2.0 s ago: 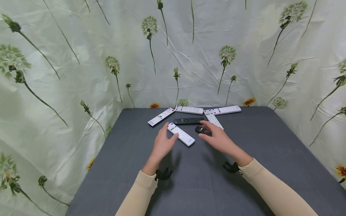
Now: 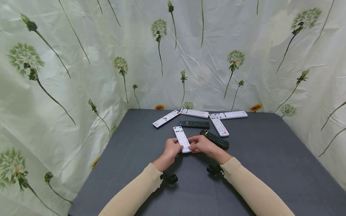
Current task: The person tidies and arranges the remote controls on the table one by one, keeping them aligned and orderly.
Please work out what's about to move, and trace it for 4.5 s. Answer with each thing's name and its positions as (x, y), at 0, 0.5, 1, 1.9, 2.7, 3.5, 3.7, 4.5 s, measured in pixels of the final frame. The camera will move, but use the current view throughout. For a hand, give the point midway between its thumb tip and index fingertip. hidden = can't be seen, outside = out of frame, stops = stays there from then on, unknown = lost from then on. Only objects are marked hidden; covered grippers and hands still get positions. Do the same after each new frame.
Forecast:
white remote control: (182, 139) (177, 139) (168, 140) (154, 148) stops
left hand: (180, 146) (173, 144) (162, 146) (144, 155) (144, 152) (148, 123) (149, 119) (155, 122)
right hand: (187, 145) (180, 145) (169, 145) (153, 154) (154, 153) (160, 126) stops

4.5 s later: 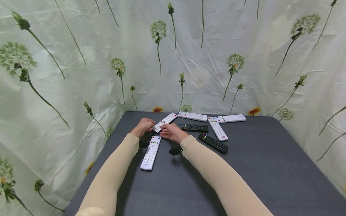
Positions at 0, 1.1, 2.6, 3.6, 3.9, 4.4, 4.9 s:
white remote control: (165, 122) (167, 117) (168, 141) (168, 153) stops
left hand: (153, 125) (160, 124) (161, 149) (159, 162) (158, 163) (157, 157) (167, 144)
right hand: (159, 127) (166, 124) (168, 148) (168, 160) (168, 160) (169, 158) (177, 148)

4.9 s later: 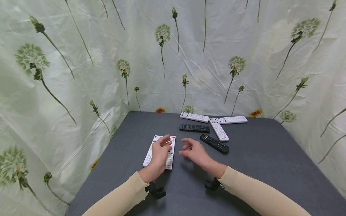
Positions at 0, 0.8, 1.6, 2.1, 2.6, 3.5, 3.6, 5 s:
short rounded black remote control: (214, 143) (213, 143) (214, 143) (214, 144) (212, 144) (212, 141) (212, 141) (189, 148)
left hand: (169, 142) (195, 141) (211, 144) (211, 146) (211, 147) (209, 145) (208, 145) (184, 155)
right hand: (179, 147) (213, 137) (222, 143) (221, 147) (219, 149) (217, 146) (216, 146) (192, 155)

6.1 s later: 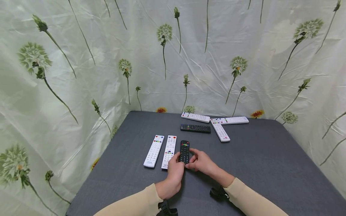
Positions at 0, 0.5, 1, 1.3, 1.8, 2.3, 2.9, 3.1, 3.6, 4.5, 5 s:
left hand: (180, 160) (180, 160) (179, 156) (179, 149) (175, 137) (179, 127) (180, 126) (180, 125) (179, 125) (180, 121) (180, 118)
right hand: (187, 159) (186, 159) (191, 155) (193, 148) (198, 137) (204, 130) (208, 126) (208, 126) (208, 128) (207, 126) (207, 130)

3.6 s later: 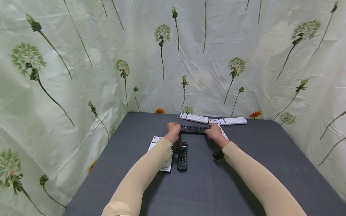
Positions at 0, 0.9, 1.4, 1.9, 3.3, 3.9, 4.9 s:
long black remote control: (194, 130) (193, 125) (195, 127) (197, 131) (198, 154) (197, 157) (196, 158)
left hand: (177, 126) (178, 122) (179, 118) (182, 120) (189, 142) (190, 144) (186, 133)
right hand: (206, 129) (206, 127) (206, 131) (205, 138) (200, 160) (199, 162) (204, 147)

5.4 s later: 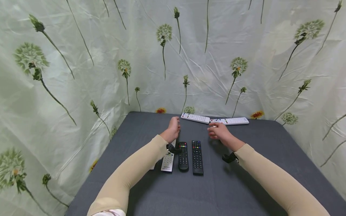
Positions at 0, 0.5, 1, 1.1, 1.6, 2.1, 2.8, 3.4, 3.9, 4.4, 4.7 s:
white remote control: (195, 118) (195, 118) (195, 118) (195, 118) (195, 117) (194, 120) (193, 120) (197, 121) (202, 127) (205, 135) (208, 139)
left hand: (178, 119) (171, 111) (173, 109) (173, 109) (178, 111) (179, 116) (176, 120) (179, 117) (186, 121) (195, 129) (202, 136)
right hand: (208, 127) (211, 117) (210, 118) (209, 118) (204, 119) (205, 121) (205, 121) (208, 123) (210, 133) (211, 140) (211, 145)

